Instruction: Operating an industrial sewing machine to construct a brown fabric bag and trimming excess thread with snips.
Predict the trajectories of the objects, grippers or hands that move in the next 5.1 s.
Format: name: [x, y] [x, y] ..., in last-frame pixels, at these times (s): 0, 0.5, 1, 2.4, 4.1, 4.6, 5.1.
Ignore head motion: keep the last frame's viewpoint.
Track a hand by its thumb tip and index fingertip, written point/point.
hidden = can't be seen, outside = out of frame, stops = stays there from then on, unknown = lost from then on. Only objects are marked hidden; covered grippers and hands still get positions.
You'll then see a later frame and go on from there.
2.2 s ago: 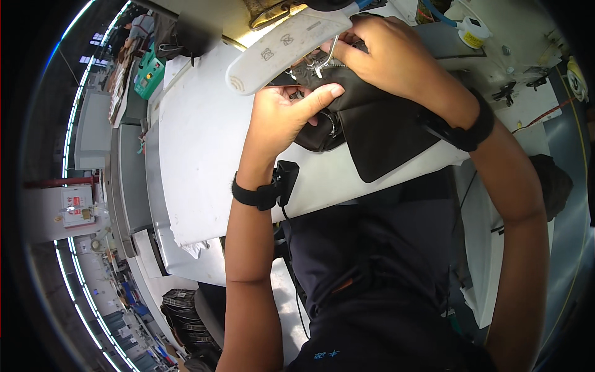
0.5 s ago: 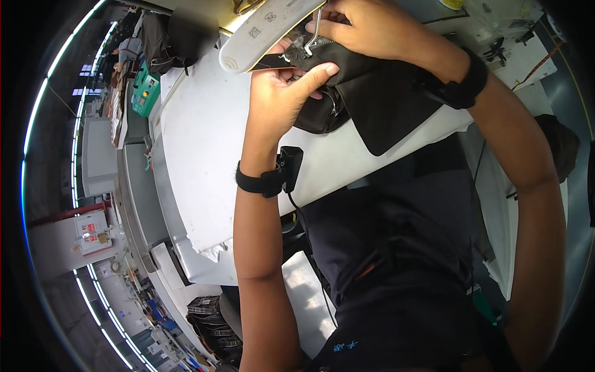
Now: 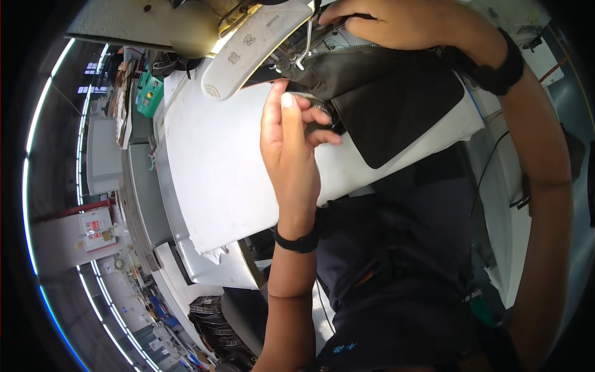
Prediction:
dark brown zippered fabric bag: [372, 86] [357, 89] [366, 87] [366, 108] [337, 123] [339, 119] [343, 117]
left hand: [290, 94]/[295, 82] [276, 54]/[295, 41] [334, 79]/[284, 60] [327, 93]/[283, 40] [300, 75]/[291, 61] [316, 75]/[294, 57] [307, 76]/[291, 56]
right hand: [343, 32]/[327, 31] [350, 52]/[352, 40] [397, 76]/[386, 54] [377, 39]/[351, 22] [350, 75]/[331, 70] [350, 78]/[336, 72] [342, 69]/[330, 63]

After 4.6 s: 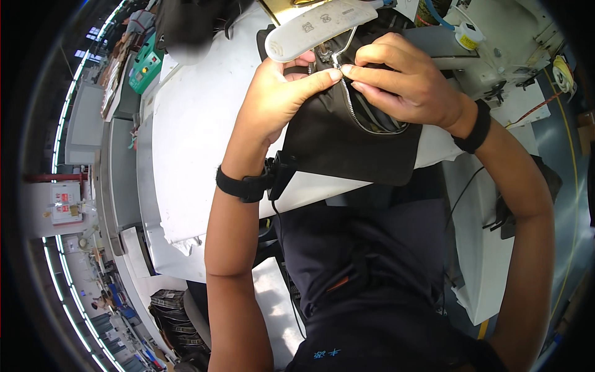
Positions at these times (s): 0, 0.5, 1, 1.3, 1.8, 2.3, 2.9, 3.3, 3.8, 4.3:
dark brown zippered fabric bag: [348, 119] [352, 118] [356, 116] [353, 118] [352, 118] [350, 118] [351, 116] [359, 111] stops
right hand: [365, 84]/[357, 75] [361, 75]/[353, 67] [361, 77]/[347, 67] [361, 76]/[349, 67] [359, 75]/[354, 69] [357, 72]/[359, 66] [357, 68]/[353, 63] [355, 68]/[358, 61] [351, 62]/[352, 57] [348, 50]/[348, 44]

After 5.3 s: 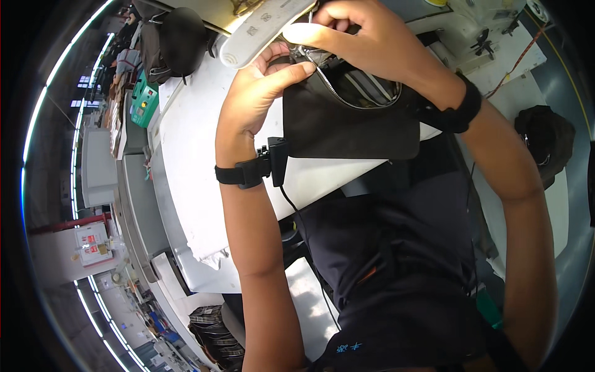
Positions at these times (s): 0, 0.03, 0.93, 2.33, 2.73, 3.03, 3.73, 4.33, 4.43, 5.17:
dark brown zippered fabric bag: [348, 97] [349, 96] [344, 94] [338, 124] [343, 118] [343, 119] [344, 112] [352, 112] [355, 112] [364, 126]
left hand: [310, 67]/[297, 48] [311, 67]/[298, 49] [322, 60]/[306, 45] [311, 97]/[291, 68] [298, 94]/[289, 71] [313, 100]/[296, 74] [330, 109]/[301, 77] [336, 116]/[309, 81] [337, 122]/[322, 89] [343, 129]/[349, 121]
right hand: [305, 38]/[321, 42] [306, 35]/[326, 41] [383, 111]/[378, 89] [338, 114]/[329, 104] [349, 108]/[342, 117] [348, 114]/[349, 120] [347, 129]/[350, 125] [361, 120]/[363, 126] [365, 126]/[366, 127] [375, 134]/[371, 130]

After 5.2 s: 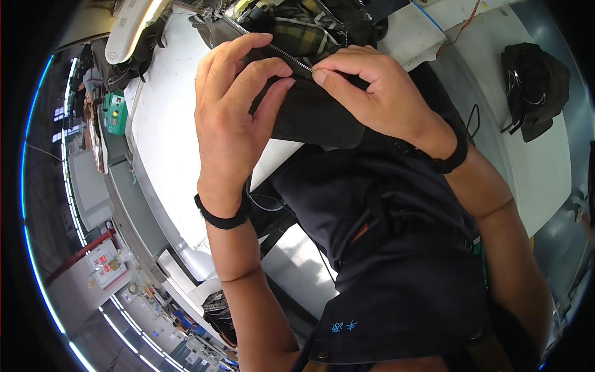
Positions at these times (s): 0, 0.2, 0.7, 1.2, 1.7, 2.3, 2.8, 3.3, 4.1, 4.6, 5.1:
dark brown zippered fabric bag: [305, 73] [304, 74] [303, 86] [296, 98] [287, 97] [281, 71] [270, 82] [270, 78] [266, 84] [264, 87] [257, 83]
left hand: [282, 81]/[283, 69] [283, 81]/[282, 68] [285, 76]/[285, 63] [288, 68]/[286, 47] [288, 67]/[291, 60] [217, 61]/[201, 44] [218, 61]/[207, 39] [231, 64]/[217, 43] [235, 53]/[216, 30] [257, 60]/[209, 26] [248, 43]/[206, 15]
right hand: [320, 78]/[316, 75] [321, 79]/[318, 76] [317, 81]/[315, 76] [317, 90]/[319, 75] [310, 85]/[320, 73] [304, 87]/[317, 87] [284, 92]/[301, 100] [295, 96]/[306, 102] [286, 79]/[294, 91] [271, 63]/[278, 80] [260, 48]/[265, 65]

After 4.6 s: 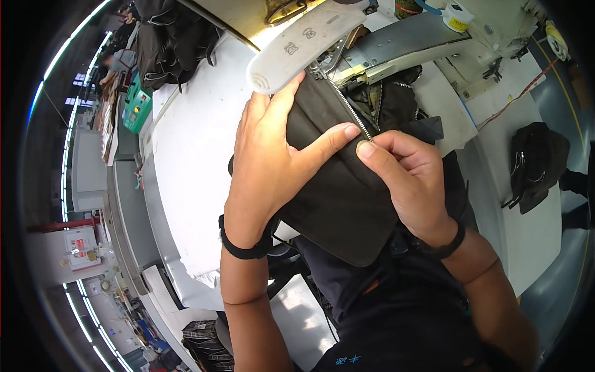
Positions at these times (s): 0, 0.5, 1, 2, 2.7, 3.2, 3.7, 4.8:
dark brown zippered fabric bag: [346, 160] [338, 153] [326, 138] [339, 118] [335, 111] [340, 111] [339, 104] [342, 117]
left hand: [341, 130]/[300, 76] [339, 112]/[298, 61] [326, 98]/[290, 54] [326, 144]/[315, 102] [331, 137]/[325, 94] [326, 130]/[329, 93] [323, 127]/[324, 88] [365, 153]/[330, 87]
right hand: [362, 142]/[360, 158] [352, 123]/[349, 138] [339, 101]/[333, 116] [362, 137]/[378, 128] [345, 130]/[351, 145] [351, 127]/[346, 143] [348, 115]/[341, 135] [382, 147]/[397, 137]

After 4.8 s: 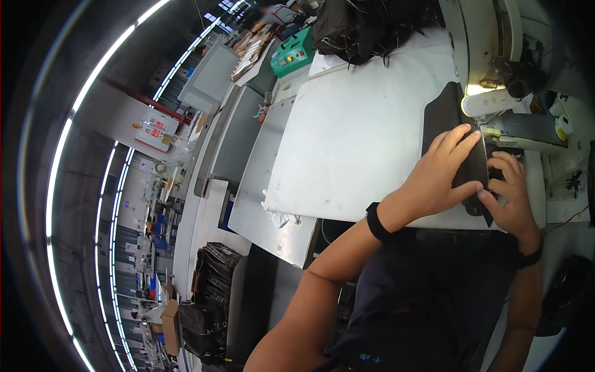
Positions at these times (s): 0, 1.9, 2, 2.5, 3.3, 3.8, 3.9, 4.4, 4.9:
dark brown zippered fabric bag: [472, 158] [484, 179] [483, 179] [481, 173] [473, 170] stops
left hand: [474, 189]/[477, 133] [458, 173]/[481, 167] [460, 173]/[481, 167] [457, 186]/[473, 173] [466, 214]/[462, 207] [467, 202]/[462, 227] [464, 202]/[460, 226] [461, 205]/[453, 226] [461, 208]/[453, 225]
right hand: [484, 194]/[495, 193] [463, 218]/[478, 204] [464, 217]/[479, 203] [477, 189]/[472, 193] [477, 185]/[474, 194] [477, 182]/[477, 196] [476, 181]/[478, 197] [477, 182]/[474, 195] [468, 203]/[476, 199]

